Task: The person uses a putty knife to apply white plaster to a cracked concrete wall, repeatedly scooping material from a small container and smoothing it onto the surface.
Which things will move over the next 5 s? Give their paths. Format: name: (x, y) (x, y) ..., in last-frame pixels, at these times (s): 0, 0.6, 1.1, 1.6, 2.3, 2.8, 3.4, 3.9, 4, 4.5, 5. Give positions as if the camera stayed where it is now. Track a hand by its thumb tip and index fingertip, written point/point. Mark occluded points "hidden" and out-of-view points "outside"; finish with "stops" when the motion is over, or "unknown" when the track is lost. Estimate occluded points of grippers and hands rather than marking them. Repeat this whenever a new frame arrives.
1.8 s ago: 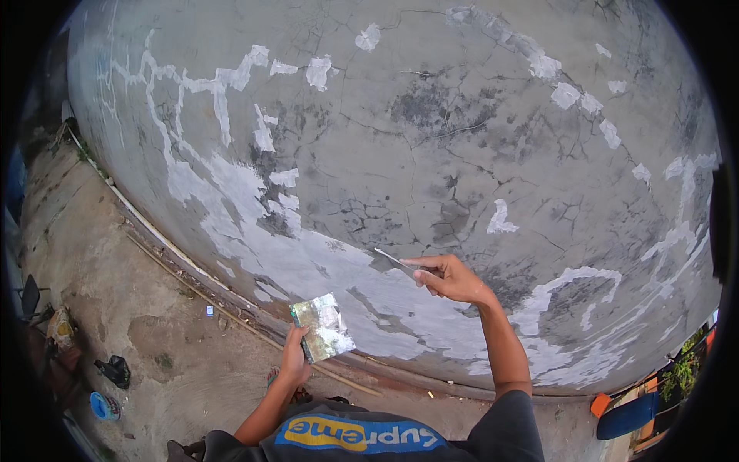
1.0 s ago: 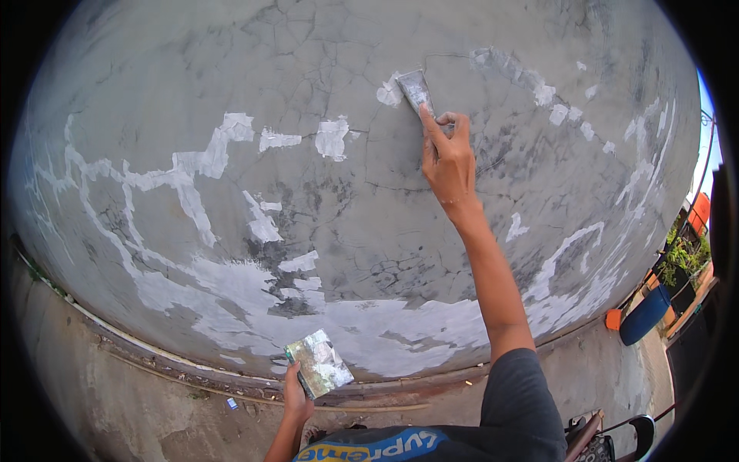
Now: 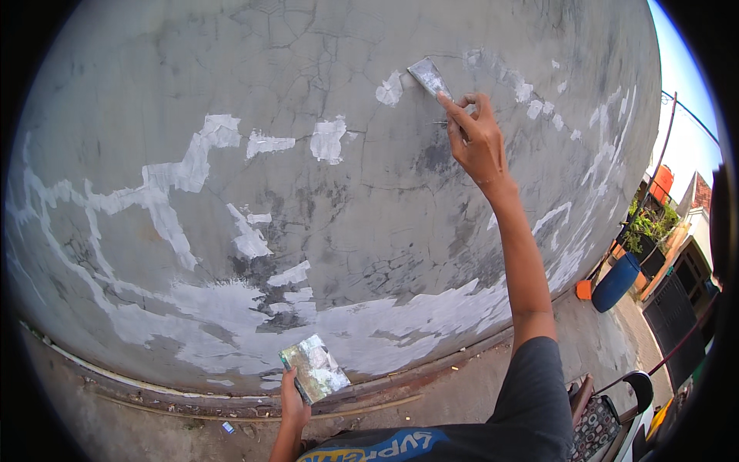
narrow putty knife with yellow handle: (440, 92) (438, 82) (447, 84) (439, 83) (445, 90) (458, 88) (456, 76) (451, 80) (454, 92) (448, 106) (461, 96)
left hand: (290, 368)/(300, 358) (297, 369)/(305, 359) (296, 368)/(303, 359) (302, 364)/(309, 355) stops
right hand: (451, 121)/(440, 96) (460, 105)/(442, 82) (469, 109)/(453, 89) (444, 112)/(437, 88) (461, 109)/(452, 87) (468, 117)/(462, 92) (465, 103)/(461, 79) (460, 103)/(454, 81) (463, 116)/(457, 97) (453, 131)/(448, 109) (473, 112)/(468, 93)

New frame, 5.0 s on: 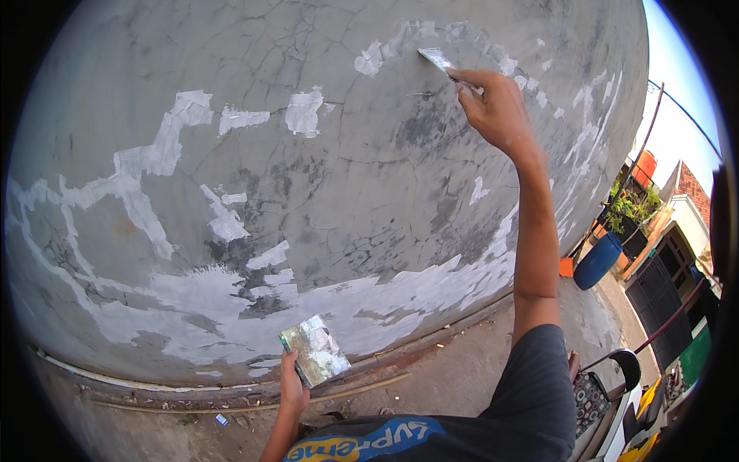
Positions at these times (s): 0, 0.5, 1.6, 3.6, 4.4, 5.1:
narrow putty knife with yellow handle: (448, 69) (447, 81) (470, 53) (384, 109) (344, 285) (373, 368)
rectangular metal plaster plate with green edge: (315, 351) (316, 353) (316, 360) (308, 370) (301, 363) (339, 389)
left hand: (292, 351)/(299, 338) (293, 352)/(301, 341) (294, 360)/(300, 348) (286, 371)/(293, 358) (282, 366)/(284, 352) (321, 392)/(333, 376)
right hand: (461, 85)/(455, 66) (454, 102)/(450, 80) (475, 75)/(471, 55) (389, 131)/(386, 107) (363, 297)/(343, 279) (396, 376)/(377, 372)

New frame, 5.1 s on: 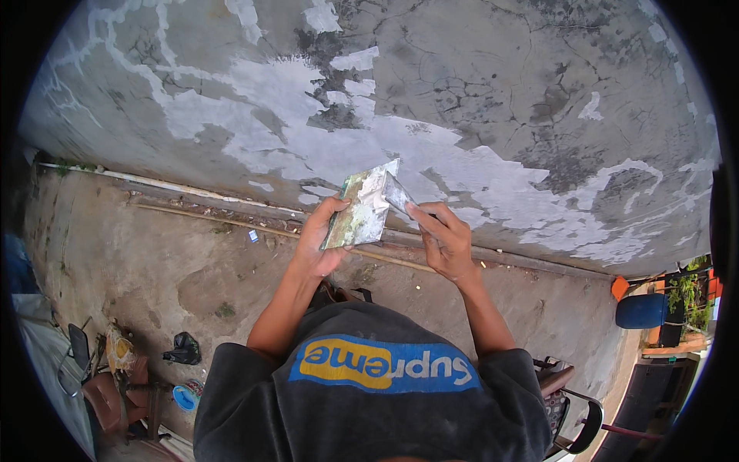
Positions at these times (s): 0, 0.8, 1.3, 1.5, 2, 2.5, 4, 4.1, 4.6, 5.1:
narrow putty knife with yellow handle: (406, 203) (473, 290) (470, 291) (480, 282) (478, 294) (488, 294) (478, 296) (476, 295) (469, 308) (485, 272)
rectangular metal plaster plate with green edge: (360, 208) (403, 284) (390, 276) (398, 278) (399, 265) (412, 272) (412, 279) (412, 279) (410, 271) (412, 269)
left hand: (341, 200)/(363, 193) (390, 271)/(418, 255) (370, 267)/(394, 245) (379, 272)/(398, 247) (381, 259)/(388, 231) (395, 265)/(405, 239) (397, 269)/(413, 254) (396, 269)/(412, 254) (394, 260)/(410, 250) (396, 259)/(404, 238)
right hand: (424, 229)/(407, 205) (487, 292)/(471, 304) (480, 295)/(463, 291) (491, 292)/(479, 278) (495, 302)/(484, 289) (503, 296)/(492, 293) (485, 295)/(484, 304) (482, 293)/(481, 302) (477, 306)/(480, 309) (491, 278)/(486, 278)

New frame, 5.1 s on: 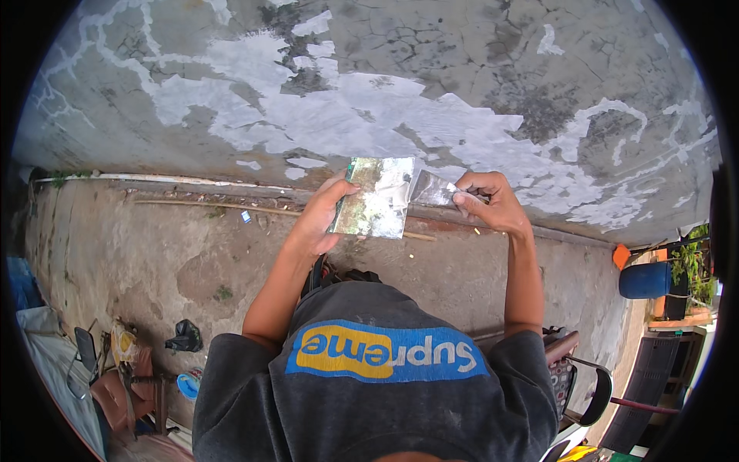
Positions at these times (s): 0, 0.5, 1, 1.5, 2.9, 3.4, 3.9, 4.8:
narrow putty knife with yellow handle: (447, 193) (443, 194) (437, 194) (427, 214) (434, 221) (438, 213) (485, 247) (368, 156)
rectangular metal plaster plate with green edge: (373, 198) (361, 182) (359, 179) (365, 185) (362, 186) (361, 182) (336, 181) (303, 146)
left hand: (352, 185)/(365, 171) (339, 174)/(338, 150) (338, 171)/(345, 152) (344, 170)/(361, 164) (342, 176)/(342, 151) (341, 172)/(340, 145) (314, 180)/(301, 154) (293, 156)/(301, 132)
right hand: (453, 197)/(450, 200) (456, 199)/(453, 192) (462, 211)/(444, 189) (452, 223)/(430, 209) (446, 227)/(442, 216) (448, 218)/(444, 209) (487, 256)/(487, 250) (395, 183)/(378, 155)

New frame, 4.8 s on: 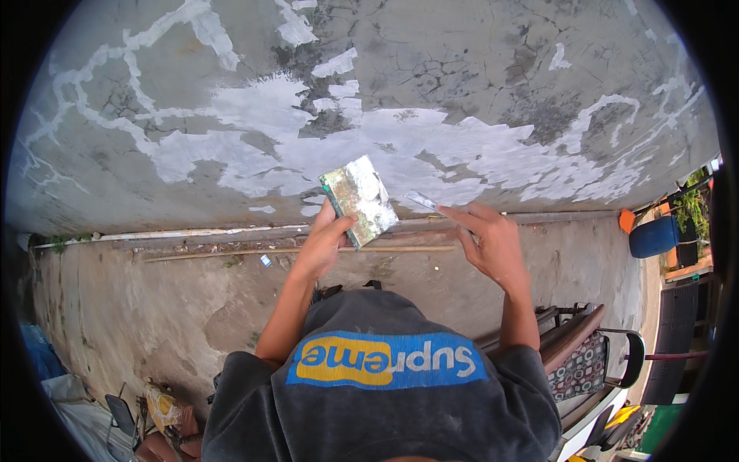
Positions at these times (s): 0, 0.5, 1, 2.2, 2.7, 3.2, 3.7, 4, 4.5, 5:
narrow putty knife with yellow handle: (434, 207) (312, 186) (308, 201) (350, 90) outside outside outside outside outside outside
rectangular metal plaster plate with green edge: (359, 201) (283, 186) (276, 192) (253, 213) (241, 207) (255, 200) (251, 203) (250, 200) (250, 195) (260, 194)
left hand: (354, 215)/(351, 185) (276, 199)/(280, 170) (266, 201)/(273, 172) (234, 216)/(258, 206) (222, 215)/(246, 202) (234, 206)/(260, 196) (231, 209)/(254, 197) (230, 207)/(255, 196) (229, 202)/(254, 191) (239, 200)/(264, 190)
right hand: (463, 229)/(445, 205) (341, 201)/(324, 183) (329, 209)/(318, 199) (343, 106)/(358, 79) outside (285, 5)/outside (282, 12)/outside outside outside outside

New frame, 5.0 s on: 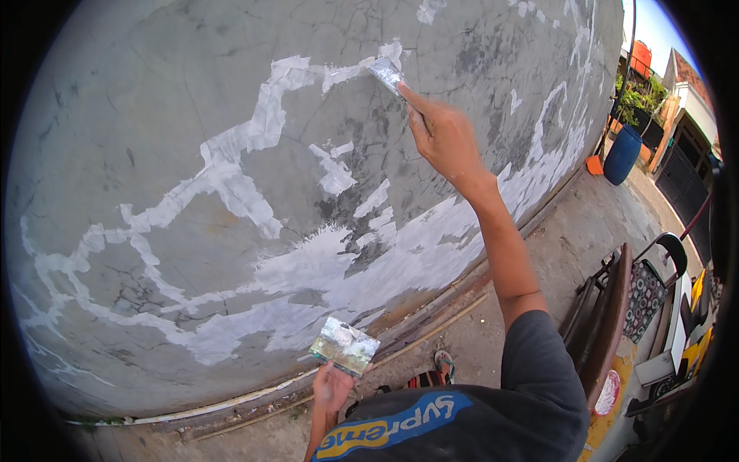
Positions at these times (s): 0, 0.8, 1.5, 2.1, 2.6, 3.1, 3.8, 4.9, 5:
narrow putty knife with yellow handle: (395, 84) (399, 105) (433, 72) (435, 62) (436, 64) (443, 62) (405, 86) (440, 76) (446, 74)
rectangular metal plaster plate with green edge: (344, 346) (342, 348) (350, 343) (356, 338) (355, 339) (361, 335) stops
right hand: (413, 115)/(402, 86) (411, 131)/(401, 105) (443, 99)/(437, 72) (445, 85)/(437, 65) (444, 87)/(441, 65) (453, 85)/(446, 65) (397, 109)/(403, 90) (444, 93)/(439, 80) (450, 89)/(446, 76)

